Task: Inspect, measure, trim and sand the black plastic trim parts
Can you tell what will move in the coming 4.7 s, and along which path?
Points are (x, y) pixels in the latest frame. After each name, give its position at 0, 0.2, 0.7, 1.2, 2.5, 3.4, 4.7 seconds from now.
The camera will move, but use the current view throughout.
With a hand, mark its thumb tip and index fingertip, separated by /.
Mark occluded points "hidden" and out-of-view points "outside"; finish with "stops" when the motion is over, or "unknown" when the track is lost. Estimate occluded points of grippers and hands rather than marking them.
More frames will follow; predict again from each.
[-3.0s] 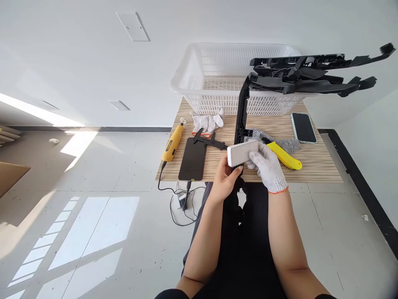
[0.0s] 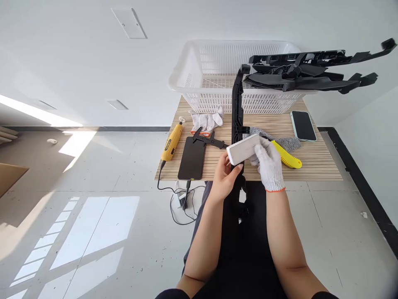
white and green sanding block: (244, 149) (241, 154) (242, 153) (246, 150) (250, 144) stops
right hand: (257, 143)/(253, 138) (252, 147)/(250, 141) (252, 148)/(252, 150) (257, 143)/(253, 146) (255, 145)/(254, 139) stops

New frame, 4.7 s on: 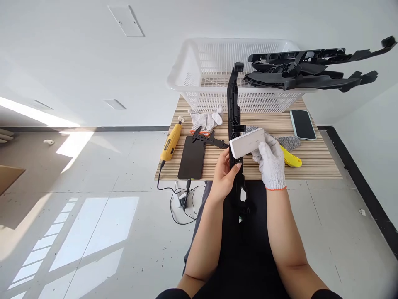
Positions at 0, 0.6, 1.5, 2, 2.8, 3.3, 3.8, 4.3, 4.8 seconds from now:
white and green sanding block: (248, 143) (239, 152) (252, 144) (244, 149) (244, 155) (248, 146) (246, 147) (241, 151) (241, 151)
right hand: (255, 143)/(250, 137) (247, 154)/(245, 148) (260, 140)/(256, 145) (257, 143)/(254, 145) (249, 149)/(253, 139) (253, 146)/(256, 134) (251, 148)/(251, 137) stops

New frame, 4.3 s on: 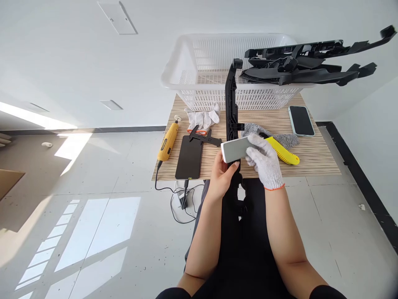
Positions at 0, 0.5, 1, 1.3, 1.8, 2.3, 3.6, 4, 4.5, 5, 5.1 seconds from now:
white and green sanding block: (239, 149) (239, 149) (245, 143) (244, 145) (244, 145) (234, 151) (271, 133) (247, 144) (249, 139) (243, 143) (243, 141)
long black plastic trim part: (233, 152) (234, 152) (235, 153) (234, 153) (233, 153) (233, 152) (230, 167) (233, 171) stops
left hand: (239, 161)/(233, 148) (240, 160)/(233, 147) (240, 160)/(233, 148) (240, 161)/(234, 148) (240, 161)/(233, 147) (240, 161)/(234, 148) (221, 153)/(234, 148) (235, 158)/(240, 154) (239, 160)/(239, 156) stops
right hand: (248, 147)/(248, 137) (249, 147)/(250, 137) (251, 145)/(251, 136) (249, 147)/(249, 137) (251, 145)/(250, 137) (247, 147)/(248, 139) (269, 140)/(268, 151) (253, 143)/(254, 131) (254, 141)/(261, 122) (253, 143)/(257, 126) (251, 143)/(256, 126)

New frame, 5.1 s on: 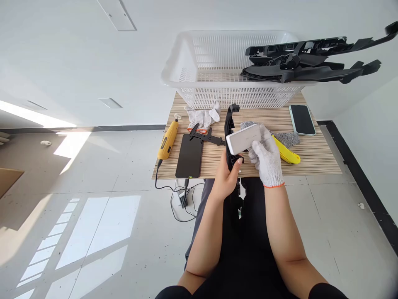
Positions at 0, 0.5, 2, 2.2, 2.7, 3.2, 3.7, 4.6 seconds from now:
white and green sanding block: (244, 140) (244, 140) (241, 142) (249, 136) (247, 137) (240, 141) (238, 145) (238, 144)

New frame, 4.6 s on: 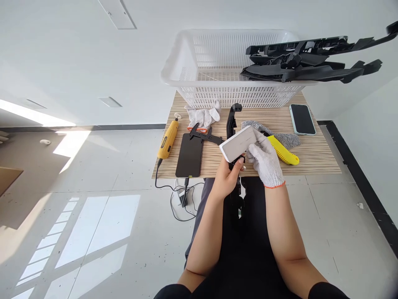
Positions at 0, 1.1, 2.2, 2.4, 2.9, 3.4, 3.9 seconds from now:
white and green sanding block: (238, 144) (241, 142) (249, 135) (240, 141) (244, 141) (245, 141) (250, 117)
right hand: (251, 142)/(250, 128) (251, 143)/(251, 128) (255, 140)/(254, 127) (252, 143)/(252, 130) (255, 143)/(259, 126) (248, 145)/(250, 132) (247, 132)/(250, 134)

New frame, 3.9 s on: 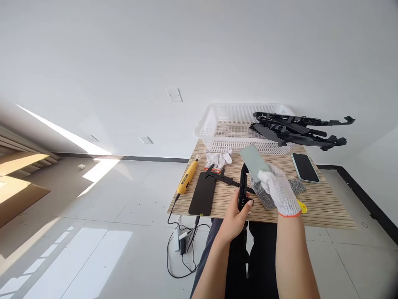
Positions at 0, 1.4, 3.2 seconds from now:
white and green sanding block: (256, 164) (247, 184) (256, 195)
left hand: (250, 198)/(250, 193) (249, 198)/(249, 197) (241, 196)/(246, 192)
right hand: (254, 176)/(257, 178) (257, 178)/(258, 171) (253, 193)/(248, 188)

